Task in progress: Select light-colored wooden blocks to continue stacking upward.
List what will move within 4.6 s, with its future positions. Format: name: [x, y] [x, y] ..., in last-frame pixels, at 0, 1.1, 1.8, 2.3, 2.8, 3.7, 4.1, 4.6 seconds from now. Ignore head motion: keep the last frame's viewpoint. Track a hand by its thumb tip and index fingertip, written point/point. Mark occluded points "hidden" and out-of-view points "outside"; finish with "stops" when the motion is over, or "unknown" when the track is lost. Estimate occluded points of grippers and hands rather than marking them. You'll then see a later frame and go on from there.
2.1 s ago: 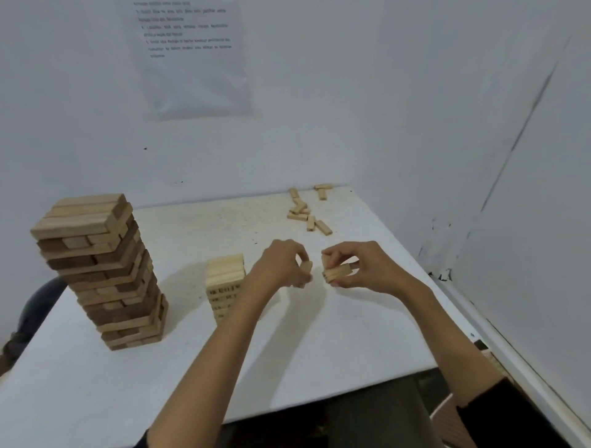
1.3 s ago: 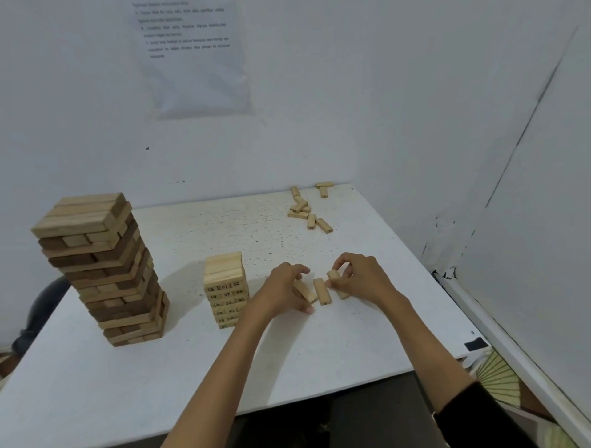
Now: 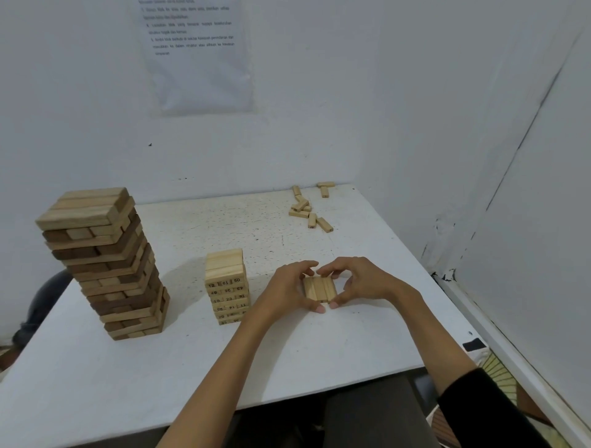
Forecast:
row of three light wooden blocks: [319, 289] [251, 232] [222, 257] stops
left hand: [326, 310]/[317, 262] [255, 253]/[254, 194] [223, 278]/[221, 221] [225, 279]/[224, 221] [223, 285]/[222, 215] [227, 266]/[229, 198] [296, 155]/[299, 135] [290, 171]/[289, 166]
right hand: [329, 306]/[318, 272] [256, 249]/[250, 203] [227, 272]/[212, 227] [228, 273]/[214, 227] [234, 272]/[215, 220] [245, 258]/[233, 208] [307, 180]/[302, 155] [324, 178]/[323, 165]

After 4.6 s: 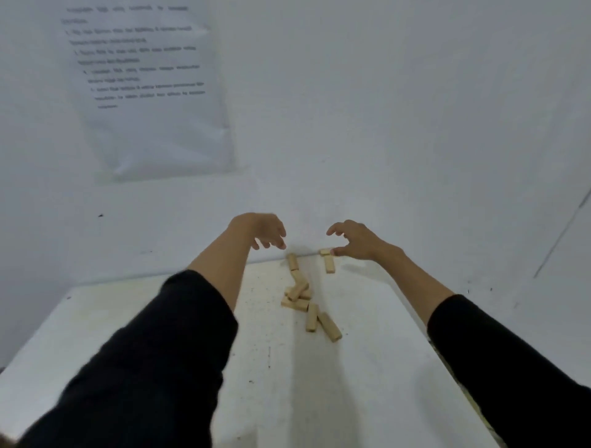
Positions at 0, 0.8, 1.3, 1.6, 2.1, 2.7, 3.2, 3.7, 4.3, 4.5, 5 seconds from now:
row of three light wooden blocks: [329, 261] [329, 269] [329, 279] [331, 285] [349, 322] outside outside outside outside outside outside
left hand: [283, 247]/[282, 236] [304, 274]/[301, 263] [297, 276]/[295, 261] [296, 268]/[294, 261] [318, 307]/[318, 299] outside/[307, 416] outside/[317, 410] outside/[327, 424] outside/[297, 399] outside/[314, 393] outside/[308, 407]
right hand: [329, 252]/[327, 233] [325, 284]/[322, 262] [330, 285]/[328, 267] [332, 297]/[337, 277] [344, 341]/[347, 313] outside/[343, 404] outside/[335, 433] outside/[329, 441] outside/[360, 424] outside/[359, 425] outside/[340, 398]

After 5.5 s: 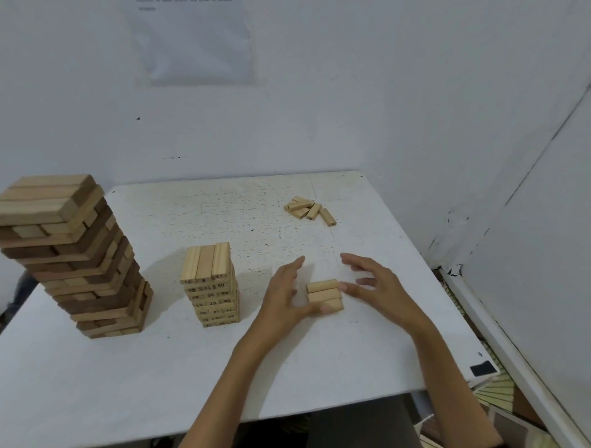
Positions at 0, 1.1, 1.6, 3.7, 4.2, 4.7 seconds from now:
row of three light wooden blocks: [324, 296] [325, 296] [325, 295] [205, 255] stops
left hand: [328, 299]/[305, 254] [339, 319]/[310, 256] [328, 314]/[315, 254] [202, 274]/[194, 210] unknown
right hand: [338, 281]/[338, 253] [335, 308]/[330, 260] [333, 313]/[321, 271] [210, 276]/[206, 204] [252, 201]/[252, 190] [235, 223]/[206, 222]

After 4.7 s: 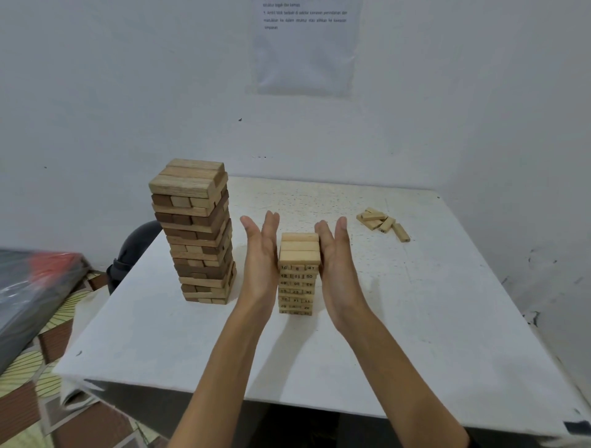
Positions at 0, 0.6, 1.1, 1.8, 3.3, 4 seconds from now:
row of three light wooden blocks: [372, 218] [372, 218] [372, 218] [381, 228] [372, 286] [374, 291]
left hand: [248, 212]/[276, 208] [356, 182]/[352, 153] [381, 223]/[370, 202] [380, 228]/[378, 224] [381, 304]/[362, 255] [380, 322]/[371, 256]
right hand: [336, 222]/[307, 218] [385, 201]/[382, 188] [395, 216]/[384, 201] [385, 231]/[381, 226] [375, 288]/[382, 288] [396, 309]/[391, 275]

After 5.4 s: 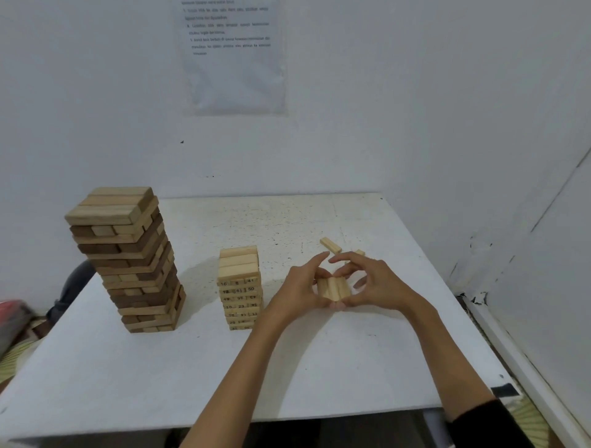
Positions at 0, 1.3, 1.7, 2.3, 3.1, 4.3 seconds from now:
row of three light wooden blocks: [333, 289] [237, 249] [239, 255] [239, 256] stops
left hand: [336, 306]/[328, 252] [234, 269]/[236, 202] [235, 275]/[237, 210] [236, 276]/[236, 212] [330, 202]/[328, 170] [343, 249]/[349, 236]
right hand: [340, 306]/[330, 263] [237, 267]/[226, 209] [237, 274]/[229, 216] [236, 274]/[229, 217] [319, 205]/[317, 179] [374, 258]/[373, 242]

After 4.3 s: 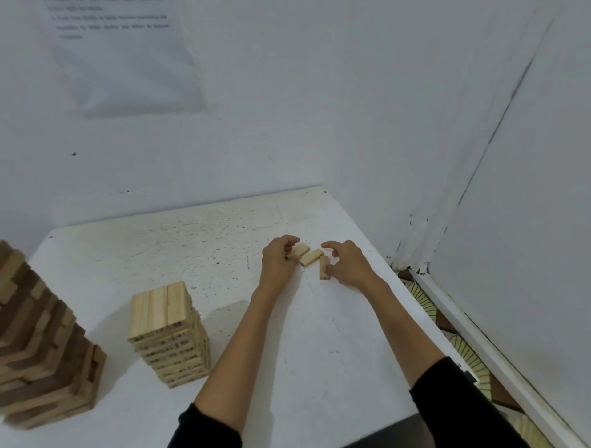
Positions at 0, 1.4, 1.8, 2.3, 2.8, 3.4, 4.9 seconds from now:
row of three light wooden blocks: [311, 258] [311, 265] [307, 264] [308, 265] [310, 264] [309, 201] [144, 310]
left hand: [292, 256]/[297, 241] [293, 229]/[288, 238] [317, 272]/[287, 238] [307, 279]/[293, 236] [307, 279]/[297, 232] [302, 217]/[289, 139] [140, 340]/[140, 252]
right hand: [325, 262]/[322, 243] [326, 236]/[314, 235] [309, 271]/[307, 241] [316, 281]/[309, 249] [316, 279]/[312, 242] [315, 221]/[315, 152] [161, 324]/[143, 239]

